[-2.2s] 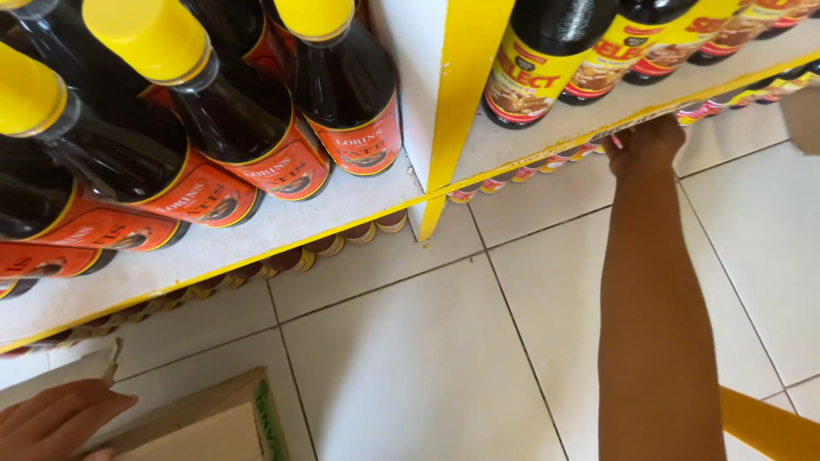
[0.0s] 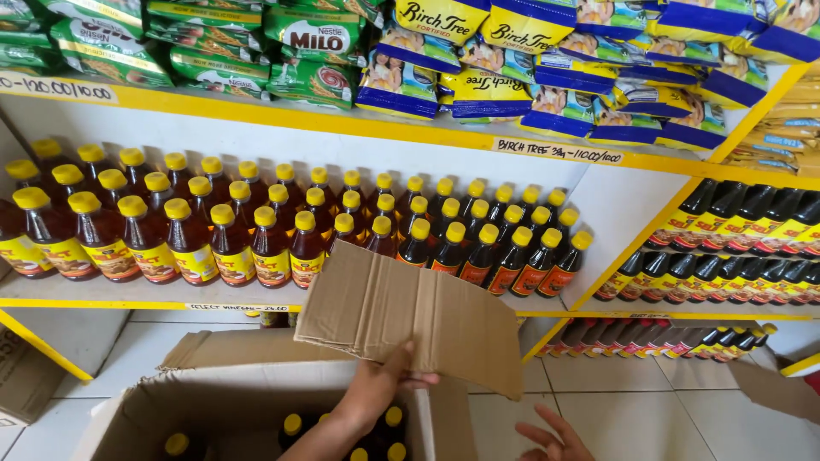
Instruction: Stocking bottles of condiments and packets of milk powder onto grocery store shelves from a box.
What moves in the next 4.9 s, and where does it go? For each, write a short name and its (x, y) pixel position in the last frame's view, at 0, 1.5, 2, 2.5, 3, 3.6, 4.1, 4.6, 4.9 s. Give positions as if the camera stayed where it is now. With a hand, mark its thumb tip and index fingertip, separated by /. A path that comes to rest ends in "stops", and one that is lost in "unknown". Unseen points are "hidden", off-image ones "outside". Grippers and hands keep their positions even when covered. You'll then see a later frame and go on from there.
brown corrugated cardboard sheet: (410, 318) (376, 394) stops
red printed cardboard sheet: hidden outside (629, 392) (551, 212) (523, 206) (523, 211) stops
right hand: (554, 456)/(537, 414) outside (734, 444)/(721, 425) (614, 265)/(638, 231) (589, 247)/(582, 221) (579, 254)/(577, 229) (535, 266)/(537, 234) (424, 292)/(431, 268) (410, 277)/(434, 255)

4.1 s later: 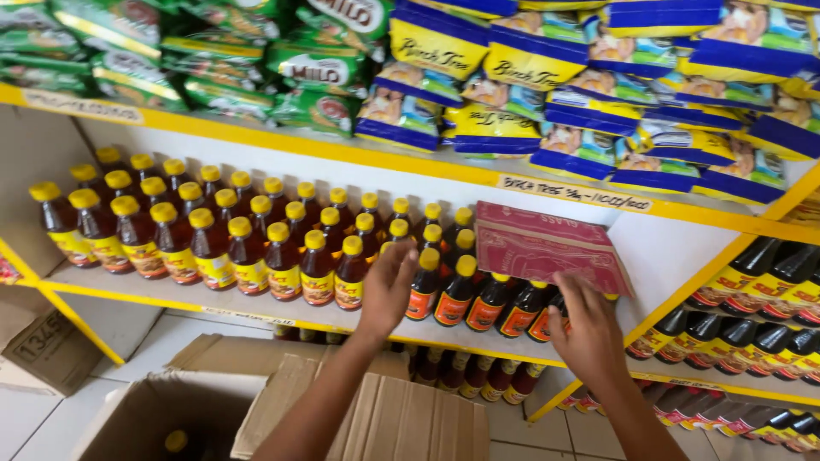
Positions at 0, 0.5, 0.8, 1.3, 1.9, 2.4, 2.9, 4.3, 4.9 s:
dark sauce bottle with orange label: (432, 283) (433, 284) (432, 289) (425, 303) (561, 282) (625, 246) (617, 232) hidden (624, 223)
left hand: (423, 259)/(421, 246) (428, 328)/(414, 299) (428, 341)/(414, 304) (419, 335)/(418, 310) (514, 322)/(523, 291) (595, 280)/(601, 249) (599, 246)/(583, 221) (616, 212)/(622, 201) (569, 207)/(568, 202)
right hand: (553, 308)/(557, 275) (438, 320)/(450, 296) (425, 302)/(452, 283) (426, 317)/(457, 302) (551, 312)/(577, 281) (606, 262)/(641, 235) (606, 244)/(631, 225) (603, 244)/(619, 217) (587, 249)/(610, 217)

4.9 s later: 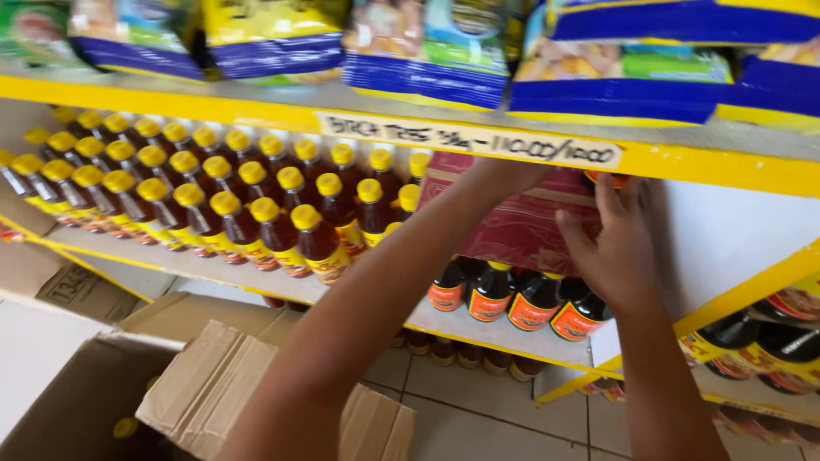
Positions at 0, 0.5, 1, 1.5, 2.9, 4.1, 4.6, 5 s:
brown corrugated cardboard sheet: (256, 397) (256, 397) (256, 397) (256, 397) (298, 404) (240, 180) stops
dark sauce bottle with orange label: (607, 178) (635, 172) stops
left hand: (564, 150)/(566, 141) (454, 237)/(455, 223) (244, 430)/(260, 409) (211, 456)/(213, 447) (260, 434)/(270, 416) (177, 196)/(175, 189) (182, 199)/(177, 180) (203, 319)/(201, 311)
right hand: (564, 215)/(603, 166) (536, 239)/(585, 183) (295, 382)/(316, 322) outside (427, 423)/(420, 366) (317, 237)/(304, 199) (299, 231)/(310, 192) (222, 352)/(228, 314)

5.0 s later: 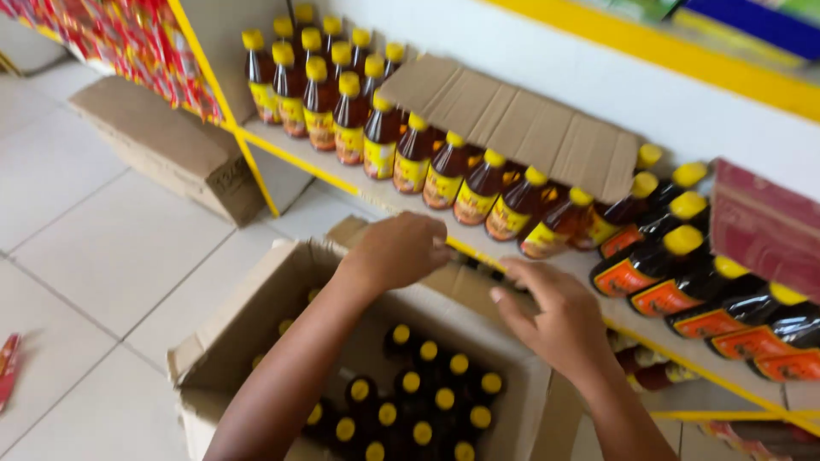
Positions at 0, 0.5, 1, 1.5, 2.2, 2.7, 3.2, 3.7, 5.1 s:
dark sauce bottle with orange label: (398, 343) (398, 343) (409, 341) (401, 346) (668, 317) outside outside outside outside
left hand: (443, 248)/(432, 239) (393, 359)/(393, 340) (405, 356)/(402, 346) (382, 362)/(383, 345) (612, 355)/(606, 298) outside outside outside outside
right hand: (499, 289)/(512, 254) (429, 374)/(425, 335) (418, 352)/(418, 339) (408, 367)/(407, 345) (558, 333)/(571, 297) (785, 292)/outside outside outside (809, 240)/outside

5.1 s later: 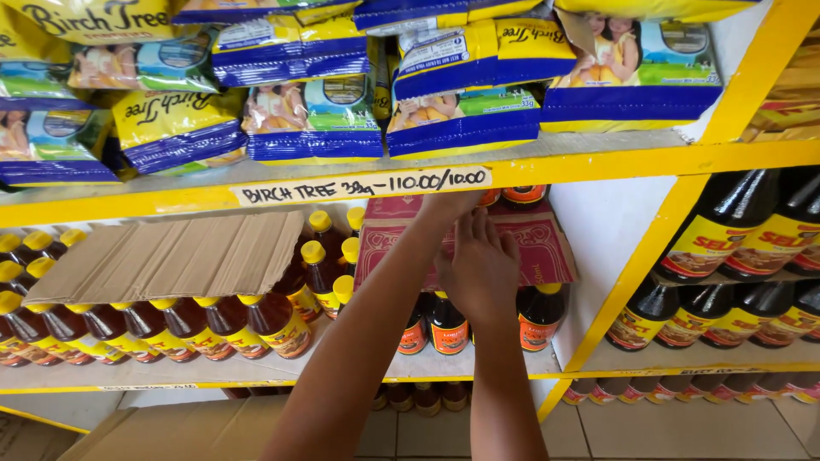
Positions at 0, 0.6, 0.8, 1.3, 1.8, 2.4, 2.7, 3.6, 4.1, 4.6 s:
dark sauce bottle with orange label: hidden hidden hidden outside outside outside outside (328, 310) (427, 243) (444, 211)
left hand: (490, 170)/(485, 158) (489, 176)/(479, 156) (414, 243)/(399, 205) outside outside outside outside (345, 373)/(337, 303) (440, 289)/(422, 235) (458, 248)/(434, 208)
right hand: (438, 244)/(469, 205) (434, 244)/(459, 205) (379, 316)/(401, 269) outside outside outside outside (367, 352)/(374, 310) (444, 284)/(459, 249) (439, 276)/(468, 235)

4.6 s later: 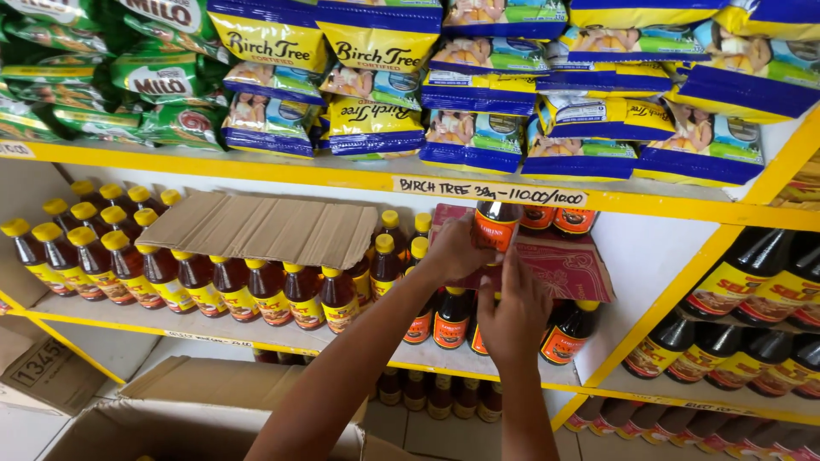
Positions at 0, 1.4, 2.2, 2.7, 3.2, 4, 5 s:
dark sauce bottle with orange label: (496, 225) (502, 211) (516, 206) stops
dark sauce bottle with orange label: hidden hidden hidden outside outside outside (210, 400)
left hand: (500, 260)/(481, 224) (507, 213)/(508, 199) (440, 261)/(427, 232) outside/(305, 453) outside/(320, 450) outside (262, 415)/(277, 359)
right hand: (486, 279)/(515, 247) (502, 249)/(512, 207) (458, 283)/(473, 234) outside/(297, 451) outside outside (302, 416)/(299, 350)

